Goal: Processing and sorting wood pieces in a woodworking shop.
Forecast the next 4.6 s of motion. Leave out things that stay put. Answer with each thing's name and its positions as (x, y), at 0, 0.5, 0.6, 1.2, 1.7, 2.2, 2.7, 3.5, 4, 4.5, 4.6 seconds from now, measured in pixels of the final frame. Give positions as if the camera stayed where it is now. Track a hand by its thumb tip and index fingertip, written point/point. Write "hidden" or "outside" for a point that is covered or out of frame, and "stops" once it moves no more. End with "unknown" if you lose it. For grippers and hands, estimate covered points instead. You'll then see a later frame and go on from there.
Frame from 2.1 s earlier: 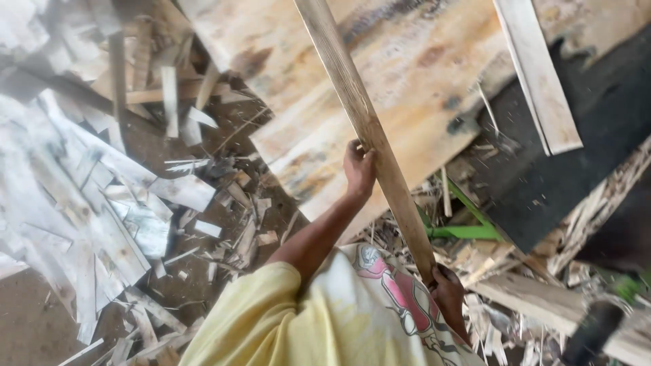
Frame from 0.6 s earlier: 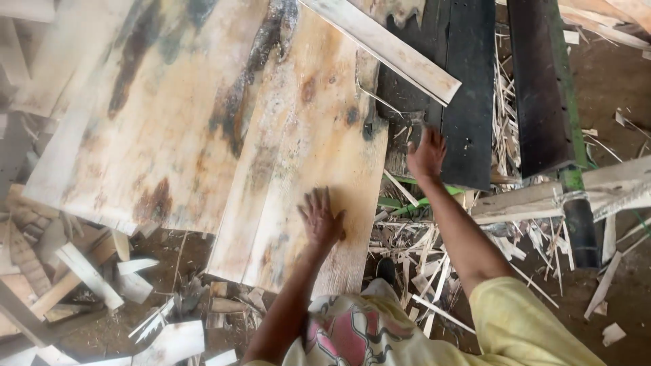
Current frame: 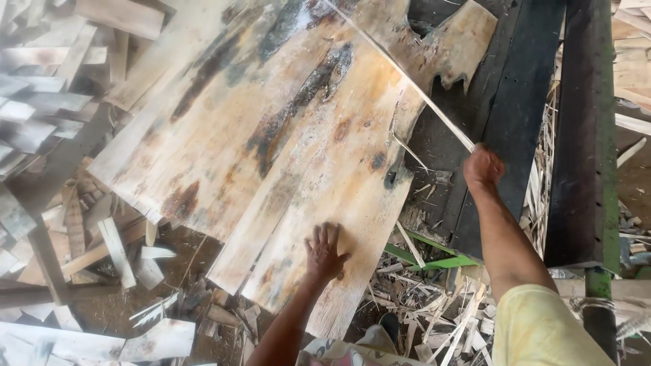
pale wood veneer strip: (392, 63) (467, 155) (492, 183) (515, 191) (469, 191) (485, 190) (494, 195) (513, 173) (528, 181) (528, 190) (527, 190)
green cutter blade arm with black handle: (592, 142) (592, 142) (592, 142) (592, 142) (625, 205) (597, 207) (592, 222) (626, 215) (607, 220) (595, 226) (570, 219)
left hand: (350, 256)/(338, 223) (434, 260)/(426, 240) (452, 271)/(449, 255) (467, 286)/(465, 268) (392, 268)/(398, 253) (380, 158)/(387, 153) (398, 139)/(400, 136) (470, 230)/(468, 224) (506, 228)/(498, 222) (514, 225)/(504, 218) (513, 227)/(502, 219)
right hand: (475, 156)/(477, 155) (460, 284)/(455, 280) (463, 302)/(454, 297) (605, 360)/(568, 335) outside/(632, 332) (576, 340)/(589, 314) (570, 345)/(587, 331) (603, 343)/(606, 328) (577, 346)/(591, 329) (564, 344)/(577, 331) (530, 337)/(547, 330)

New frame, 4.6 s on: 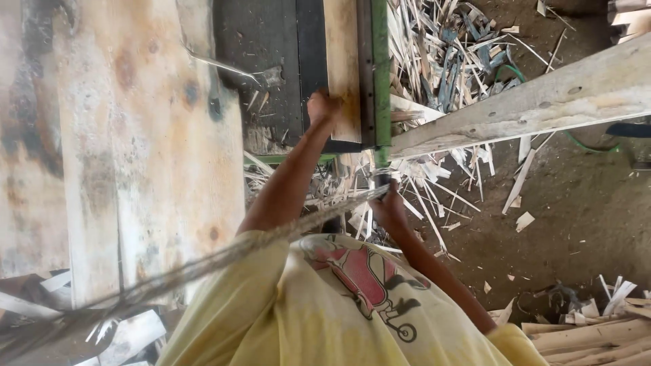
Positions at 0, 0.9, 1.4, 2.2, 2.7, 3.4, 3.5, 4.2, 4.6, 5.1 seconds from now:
pale wood veneer strip: (343, 51) (301, 26) (327, 36) (332, 44) (337, 41) (218, 98) (158, 141) hidden hidden hidden
wide knotty veneer sheet with a forked end: (142, 107) (142, 107) (142, 107) (142, 107) (142, 107) (142, 107) (142, 107) (142, 107) (110, 184) (113, 191)
green cutter blade arm with black handle: (376, 71) (399, 68) (419, 69) (364, 64) (357, 62) (335, 156) stops
left hand: (341, 99)/(331, 95) (306, 108)/(291, 100) (322, 103)/(309, 77) (317, 73)/(314, 47) (322, 74)/(319, 51) (263, 188)/(253, 177) (239, 218)/(232, 207) (63, 266)/(22, 259) (158, 258)/(126, 245) (113, 269)/(83, 263)
right hand: (375, 197)/(388, 183) (383, 198)/(395, 180) (390, 196)/(402, 174) (369, 185)/(382, 162) (364, 196)/(373, 177) (385, 202)/(373, 198) (351, 229)/(348, 226) (269, 252)/(268, 244) (248, 258)/(247, 250) (248, 264)/(250, 251)

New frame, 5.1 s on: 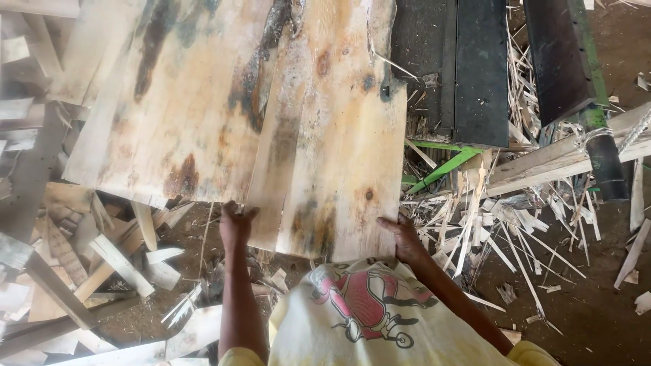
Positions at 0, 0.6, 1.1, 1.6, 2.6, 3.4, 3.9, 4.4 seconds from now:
wide knotty veneer sheet with a forked end: (331, 107) (346, 112) (336, 103) (366, 77) (366, 88) (355, 89) (355, 88) (421, 67)
left hand: (257, 209)/(233, 201) (282, 218)/(280, 218) (273, 213)/(268, 214) (298, 190)/(273, 182) (290, 203)/(276, 213) (311, 203)/(301, 202) (314, 204)/(311, 209) (403, 183)/(402, 182)
right hand: (381, 219)/(378, 213) (399, 225)/(397, 215) (388, 214)/(394, 205) (409, 225)/(401, 212) (409, 215)/(404, 205) (423, 196)/(419, 186) (429, 190)/(424, 180) (466, 181)/(455, 168)

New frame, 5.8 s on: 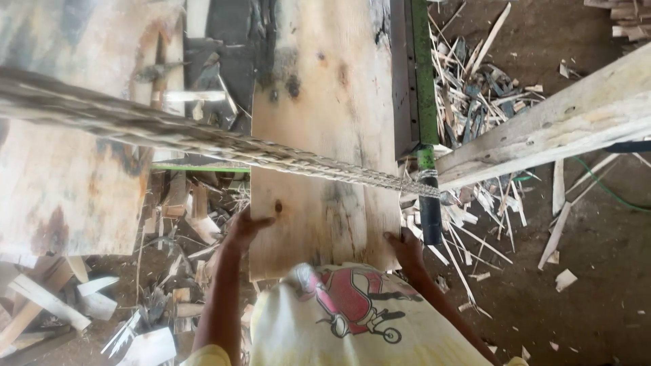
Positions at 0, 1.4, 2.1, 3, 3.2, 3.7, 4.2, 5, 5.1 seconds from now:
wide knotty veneer sheet with a forked end: (323, 112) (328, 97) (328, 89) (316, 98) (318, 98) (326, 89) (322, 86) (330, 93) (335, 91)
green cutter blade arm with black handle: (417, 76) (410, 84) (401, 102) (421, 104) (421, 101) (422, 81) stops
left hand: (273, 220)/(269, 206) (271, 189)/(263, 178) (285, 162)/(277, 154) (368, 177)/(344, 155) (370, 176)/(344, 149) (364, 164)/(355, 144) (302, 170)/(282, 153) (283, 218)/(278, 211) (297, 220)/(292, 211)
right hand: (389, 236)/(393, 237) (409, 223)/(431, 198) (390, 238)/(403, 229) (430, 216)/(430, 204) (439, 233)/(427, 224) (404, 246)/(402, 251) (353, 225)/(357, 211) (357, 223)/(367, 228) (356, 218)/(367, 225)

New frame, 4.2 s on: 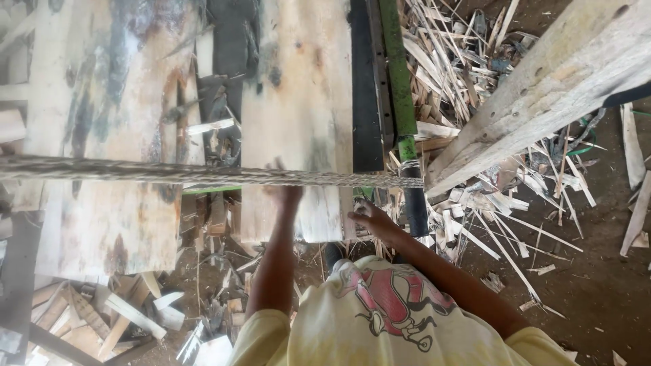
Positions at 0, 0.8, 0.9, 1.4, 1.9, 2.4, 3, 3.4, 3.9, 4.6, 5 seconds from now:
wide knotty veneer sheet with a forked end: (300, 91) (312, 96) (312, 94) (278, 94) (270, 120) (254, 137) (286, 138) (288, 126) (285, 125) (288, 123) (291, 121)
left hand: (298, 172)/(278, 159) (289, 218)/(286, 213) (300, 218)/(297, 211) (326, 198)/(330, 189) (241, 205)/(265, 190) (226, 233)/(233, 233) (260, 256)/(269, 252) (256, 236)/(260, 230) (269, 221)/(271, 217) (269, 187)/(270, 184) (276, 188)/(273, 183)
right hand: (349, 217)/(357, 203) (357, 214)/(368, 218) (351, 210)/(363, 215) (254, 225)/(271, 207) (336, 216)/(355, 191) (320, 202)/(324, 185) (355, 229)/(348, 218) (355, 223)/(354, 214) (364, 223)/(365, 217) (365, 218)/(364, 211) (369, 216)/(371, 210)

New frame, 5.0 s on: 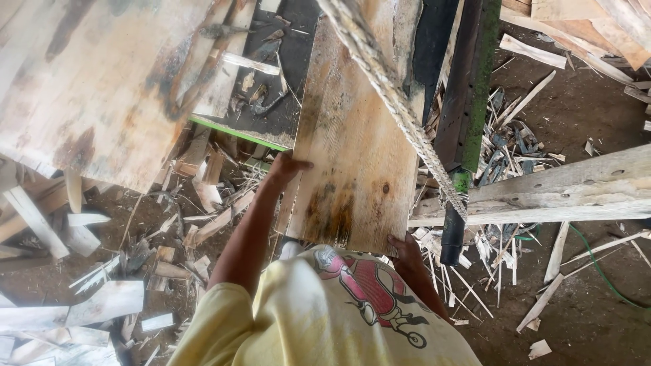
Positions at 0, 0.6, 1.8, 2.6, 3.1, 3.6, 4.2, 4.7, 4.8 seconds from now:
wide knotty veneer sheet with a forked end: (361, 112) (324, 84) (165, 88) (185, 6) outside outside (196, 67) (232, 62) (271, 65)
left hand: (312, 167)/(308, 160) (266, 118)/(258, 102) outside outside (298, 116)/(298, 95) (226, 96)/(207, 66) (211, 221)/(179, 227) (211, 209)/(203, 207) (216, 204)/(209, 203)
right hand: (391, 235)/(389, 230) (341, 225)/(339, 217) (301, 62)/(302, 59) (287, 20)/outside (325, 91)/(334, 83) (359, 105)/(360, 113) (326, 135)/(309, 143) (326, 166)/(329, 138) (354, 188)/(359, 163)

